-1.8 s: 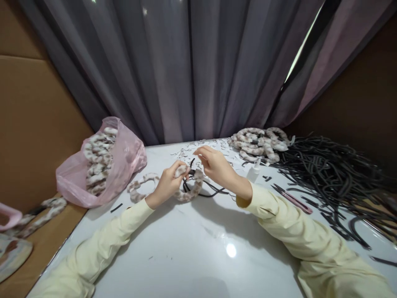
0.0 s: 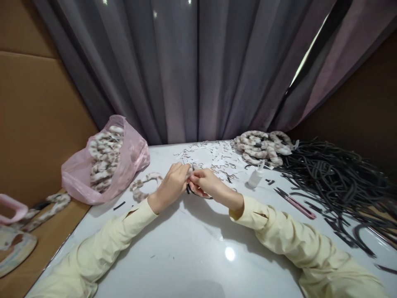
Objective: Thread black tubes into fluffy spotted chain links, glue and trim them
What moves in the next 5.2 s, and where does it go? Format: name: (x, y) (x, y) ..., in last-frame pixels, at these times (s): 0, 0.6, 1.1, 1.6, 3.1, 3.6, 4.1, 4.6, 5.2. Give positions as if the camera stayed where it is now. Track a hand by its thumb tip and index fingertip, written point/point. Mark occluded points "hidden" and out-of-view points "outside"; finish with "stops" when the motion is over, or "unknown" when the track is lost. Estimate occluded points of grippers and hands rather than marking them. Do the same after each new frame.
fluffy spotted chain link: (189, 175) (183, 191) (187, 191) (196, 181) (193, 175) (193, 175) (191, 195) (190, 192) (192, 180)
left hand: (185, 175)/(192, 174) (186, 172)/(190, 171) (182, 174)/(192, 170) (182, 180)/(195, 178) (197, 187)/(192, 197) (199, 186)/(194, 197) (205, 191)/(207, 206) (205, 194)/(204, 205) (204, 196)/(204, 204)
right hand: (190, 177)/(193, 185) (194, 170)/(196, 175) (191, 166)/(194, 171) (196, 173)/(196, 179) (205, 186)/(197, 183) (205, 185)/(207, 174) (205, 198)/(204, 185) (205, 196)/(200, 189) (208, 195)/(200, 192)

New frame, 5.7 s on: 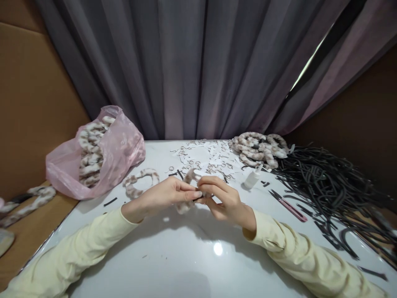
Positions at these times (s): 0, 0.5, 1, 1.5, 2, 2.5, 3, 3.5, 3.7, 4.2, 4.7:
fluffy spotted chain link: (187, 192) (187, 197) (188, 208) (189, 209) (190, 210) (186, 212) (189, 209) (198, 193) (198, 193) (198, 191) (185, 203)
left hand: (202, 193)/(196, 207) (199, 192)/(198, 204) (202, 195)/(202, 212) (201, 193)/(202, 208) (198, 194)/(198, 208) (200, 194)/(187, 204) (200, 195)/(198, 205) (197, 198)/(206, 175) (197, 202)/(211, 180) (197, 190)/(201, 178) (198, 192)/(201, 207)
right hand: (203, 196)/(198, 194) (203, 194)/(197, 192) (205, 198)/(195, 196) (201, 196)/(193, 187) (200, 197)/(198, 202) (202, 196)/(200, 200) (205, 192)/(200, 198) (202, 187)/(203, 190) (201, 191)/(198, 192) (204, 185)/(197, 187) (204, 189)/(197, 188)

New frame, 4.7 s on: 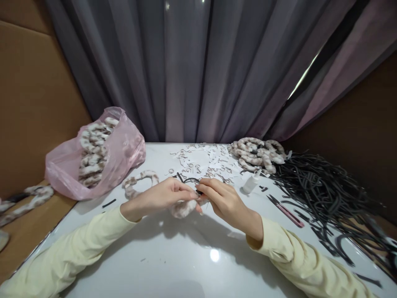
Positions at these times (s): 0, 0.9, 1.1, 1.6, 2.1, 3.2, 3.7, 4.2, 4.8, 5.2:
fluffy spotted chain link: (185, 205) (190, 207) (186, 213) (185, 210) (185, 212) (187, 214) (193, 209) (196, 209) stops
left hand: (199, 195)/(201, 210) (200, 190)/(198, 210) (204, 196)/(206, 210) (205, 200)/(202, 212) (205, 200)/(203, 213) (206, 206)/(205, 213) (205, 194)/(205, 205) (205, 196)/(202, 206) (207, 195)/(206, 210) (205, 199)/(203, 210)
right hand: (204, 192)/(197, 191) (202, 201)/(193, 201) (201, 201)/(198, 198) (202, 200)/(194, 196) (200, 202)/(196, 202) (202, 201)/(201, 205) (211, 203)/(208, 206) (205, 206)/(200, 209) (209, 204)/(203, 211) (207, 203)/(206, 214)

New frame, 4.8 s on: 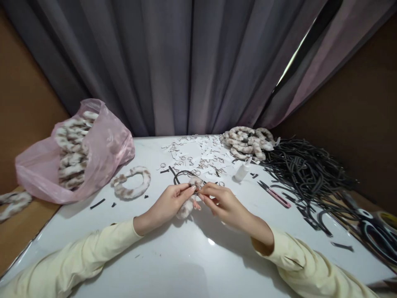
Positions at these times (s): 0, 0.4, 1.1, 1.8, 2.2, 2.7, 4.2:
fluffy spotted chain link: (189, 201) (190, 198) (180, 196) (184, 211) (186, 201) (182, 192) (177, 189)
small white glue bottle: (241, 172) (241, 172) (241, 172) (241, 172) (241, 172) (241, 166) (206, 195)
left hand: (199, 187)/(199, 202) (198, 191)/(196, 201) (198, 206)/(200, 207) (201, 206)/(196, 225) (200, 194)/(196, 205) (192, 185)/(190, 192) (190, 187)/(187, 192)
right hand: (201, 195)/(196, 202) (199, 194)/(199, 205) (205, 200)/(198, 197) (207, 203)/(198, 208) (239, 164)/(242, 174) (234, 170)/(235, 173) (210, 192)/(216, 187)

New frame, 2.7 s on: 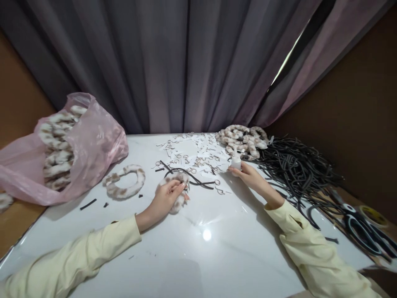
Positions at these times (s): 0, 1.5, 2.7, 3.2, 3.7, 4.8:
small white glue bottle: (236, 164) (202, 193) stops
right hand: (229, 168)/(230, 171) (205, 190)/(212, 185) (205, 190)/(213, 184) stops

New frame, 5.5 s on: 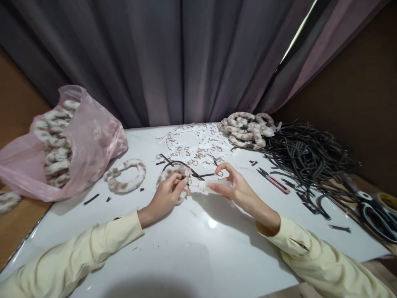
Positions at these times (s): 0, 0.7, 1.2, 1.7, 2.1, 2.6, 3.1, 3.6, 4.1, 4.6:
small white glue bottle: (205, 187) (205, 187) (205, 187) (206, 186) (204, 188) (218, 175) (249, 149) (244, 155) stops
left hand: (187, 180)/(185, 185) (188, 180)/(186, 185) (188, 180)/(186, 185) (188, 181)/(186, 185) (188, 180)/(185, 185) (187, 180)/(185, 185) (187, 178)/(184, 183) (188, 176)/(184, 182) (188, 178)/(185, 184) (186, 172)/(185, 177)
right hand: (208, 184)/(217, 175) (209, 184)/(218, 175) (209, 182)/(218, 174) (209, 182)/(218, 175) (209, 184)/(218, 175) (224, 170)/(230, 165) (249, 149)/(245, 150) (238, 160)/(242, 154) (267, 165)/(265, 166) (276, 177)/(271, 181)

